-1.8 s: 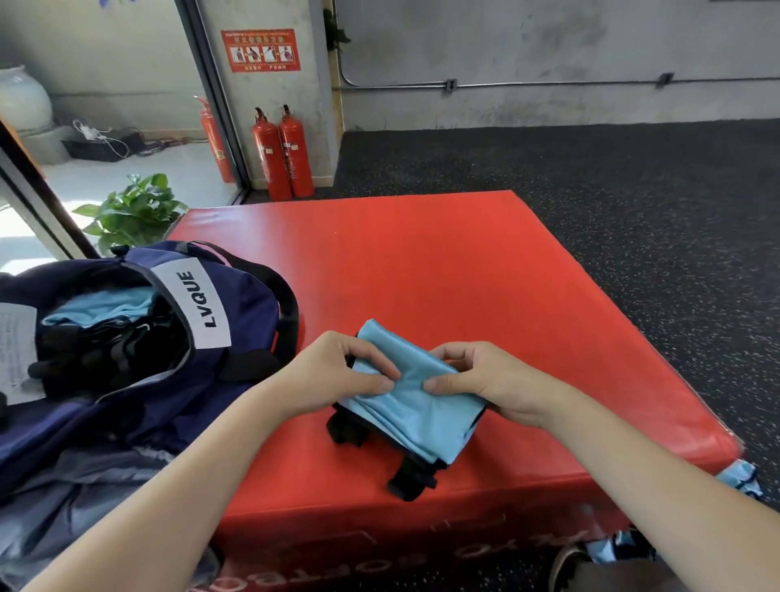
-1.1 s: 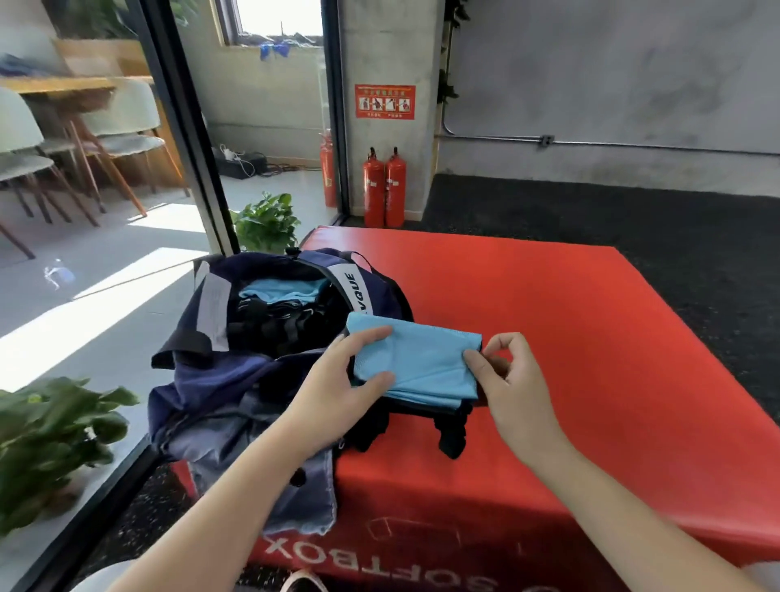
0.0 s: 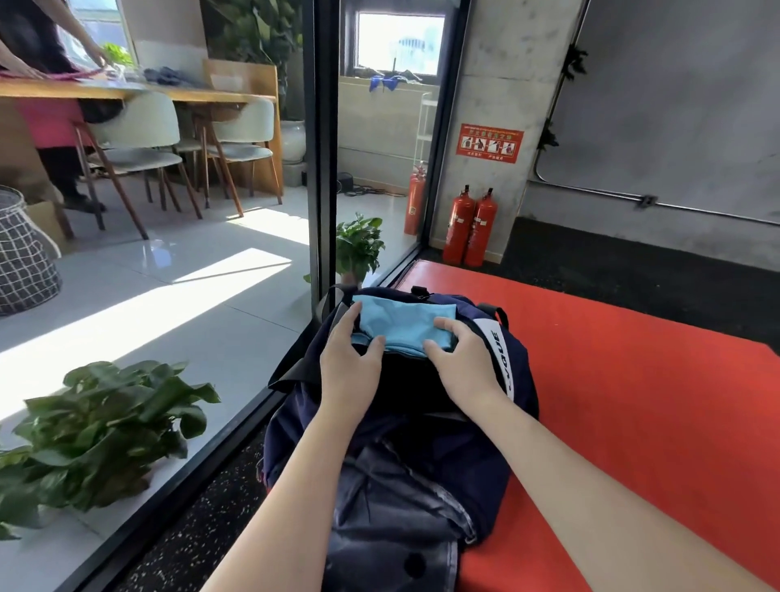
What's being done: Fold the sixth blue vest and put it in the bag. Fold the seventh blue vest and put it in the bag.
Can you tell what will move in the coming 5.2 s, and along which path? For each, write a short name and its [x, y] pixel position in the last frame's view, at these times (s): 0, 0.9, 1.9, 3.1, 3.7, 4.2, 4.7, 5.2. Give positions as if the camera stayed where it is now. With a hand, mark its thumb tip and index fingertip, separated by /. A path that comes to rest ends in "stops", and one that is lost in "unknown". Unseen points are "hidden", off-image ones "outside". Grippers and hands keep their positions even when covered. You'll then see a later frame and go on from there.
light blue vest with black trim: [405, 325] [415, 331] [431, 331] hidden hidden hidden hidden hidden
left hand: [380, 337]/[359, 303] [389, 272]/[359, 277] [447, 329]/[415, 288] outside outside outside outside outside
right hand: [426, 341]/[433, 320] [458, 308]/[471, 293] [516, 338]/[510, 328] outside outside outside outside outside

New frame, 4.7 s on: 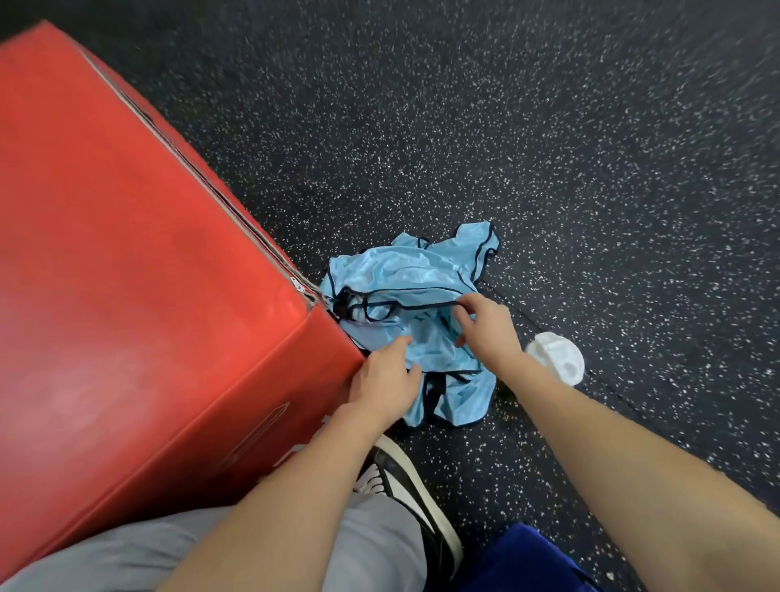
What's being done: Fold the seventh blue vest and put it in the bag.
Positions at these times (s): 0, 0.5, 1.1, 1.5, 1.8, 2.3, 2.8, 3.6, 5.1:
light blue vest with black trim: [402, 283] [446, 311] hidden hidden hidden hidden hidden hidden outside
left hand: [417, 361]/[410, 334] [389, 242]/[379, 183] unknown
right hand: [460, 307]/[454, 313] [444, 139]/[431, 140] unknown

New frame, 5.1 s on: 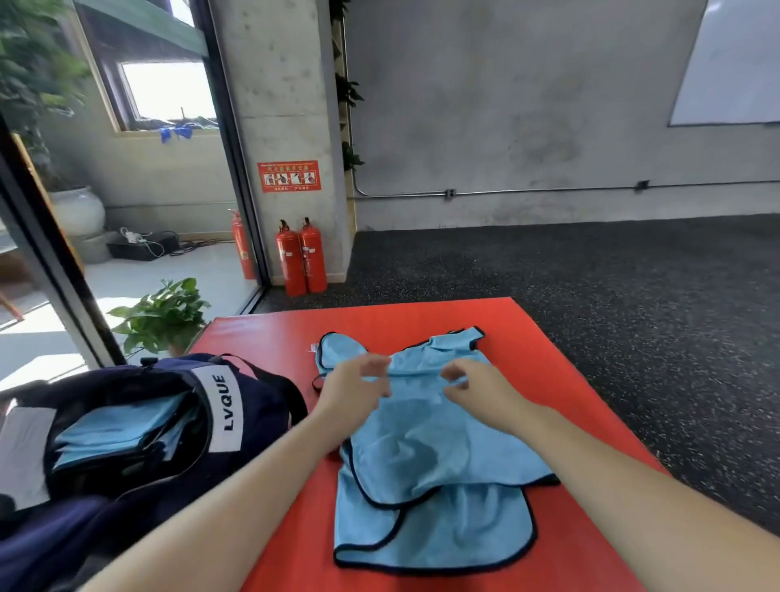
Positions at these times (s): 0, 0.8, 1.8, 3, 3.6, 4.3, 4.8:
light blue vest with black trim: [429, 446] [428, 437] [428, 443] [424, 440] [426, 436] [434, 453] [435, 475]
left hand: [384, 383]/[391, 363] [377, 545]/[370, 559] [341, 515]/[343, 521] [382, 527]/[381, 520] [371, 528]/[348, 544] [289, 568]/[291, 560] outside
right hand: [447, 390]/[441, 377] [460, 580]/[463, 568] [414, 583]/[430, 542] [428, 530]/[420, 519] [543, 473]/[534, 465] [576, 532]/[559, 524] [546, 548]/[556, 558]

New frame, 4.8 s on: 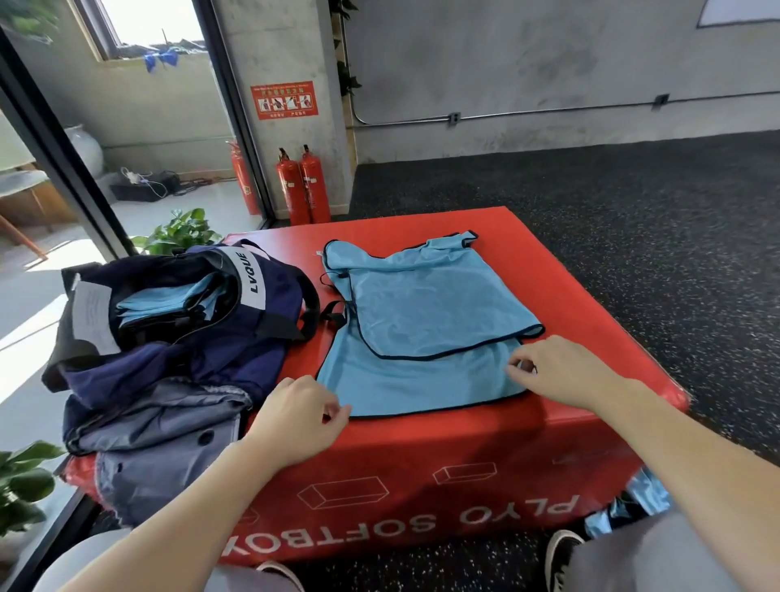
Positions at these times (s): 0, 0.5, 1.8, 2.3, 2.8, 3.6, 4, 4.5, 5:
light blue vest with black trim: [424, 323] [422, 317] [417, 326] [426, 329] [422, 323] [418, 299] [439, 218] [438, 111] [432, 221]
left hand: [348, 403]/[329, 424] [388, 364]/[395, 353] [314, 340]/[327, 333] [318, 404]/[336, 406] [357, 423]/[341, 407] [296, 332]/[312, 325] [256, 71]/[270, 76] outside outside
right hand: [508, 365]/[517, 375] [444, 352]/[443, 349] [510, 342]/[497, 335] [506, 396]/[509, 392] [513, 383]/[519, 387] [548, 334]/[546, 329] [667, 70]/[657, 69] outside outside

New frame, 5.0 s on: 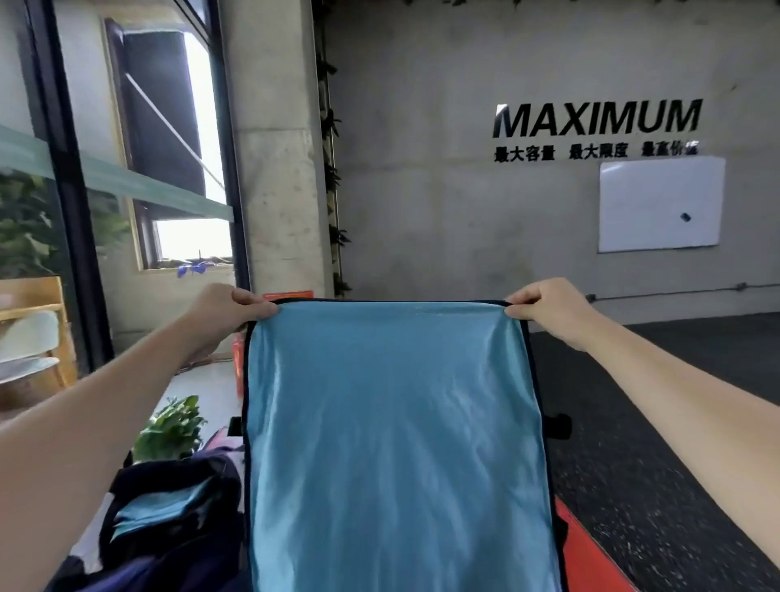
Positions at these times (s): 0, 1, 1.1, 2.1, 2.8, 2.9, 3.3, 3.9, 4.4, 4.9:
light blue vest with black trim: [396, 446] [395, 507] [397, 499] [384, 349] [414, 573] [414, 575] [418, 549] [415, 559] [420, 560] [434, 571]
left hand: [279, 310]/[274, 314] [316, 417]/[312, 420] [316, 412]/[312, 415] [298, 336]/[297, 333] [311, 548]/[305, 561] [316, 537]/[312, 549] [306, 497]/[319, 492] [361, 536]/[366, 520] [300, 588]/[325, 550] [308, 575]/[329, 537]
right hand: [504, 315]/[504, 308] [473, 416]/[477, 417] [472, 407]/[477, 410] [466, 329]/[469, 330] [515, 532]/[512, 533] [514, 514]/[508, 517] [523, 480]/[503, 480] [444, 524]/[450, 509] [472, 554]/[484, 526] [475, 555]/[488, 533]

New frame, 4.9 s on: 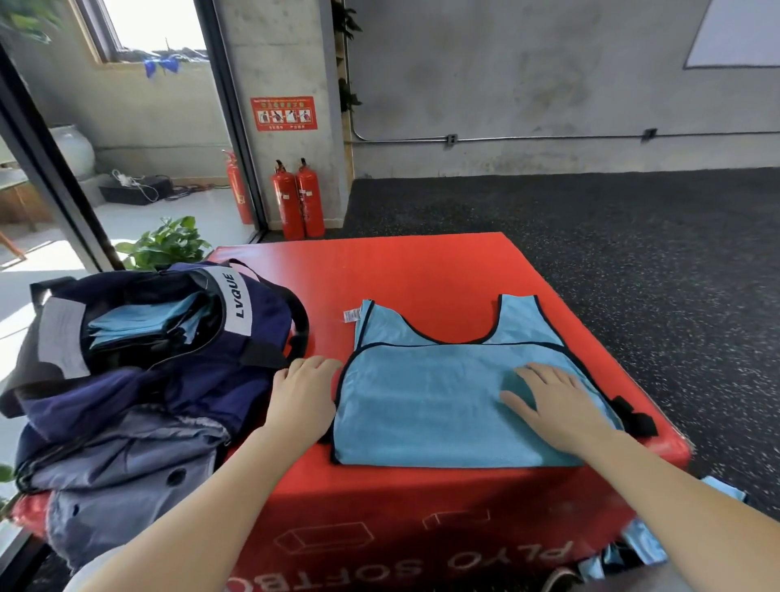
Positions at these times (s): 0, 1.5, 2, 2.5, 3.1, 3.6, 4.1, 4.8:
light blue vest with black trim: [453, 397] [442, 397] [436, 386] [435, 382] [437, 382] [444, 395] [449, 401] [471, 399]
left hand: [315, 394]/[337, 360] [361, 320]/[364, 322] [367, 288]/[359, 284] [348, 291]/[353, 290] [349, 295]/[352, 267] [349, 317]/[352, 309] [397, 344]/[395, 329] [375, 351]/[370, 348]
right hand: [507, 389]/[517, 366] [384, 286]/[380, 308] [396, 262]/[376, 290] [396, 259]/[374, 286] [394, 266]/[383, 277] [387, 301]/[397, 288] [466, 341]/[465, 331] [555, 341]/[550, 336]

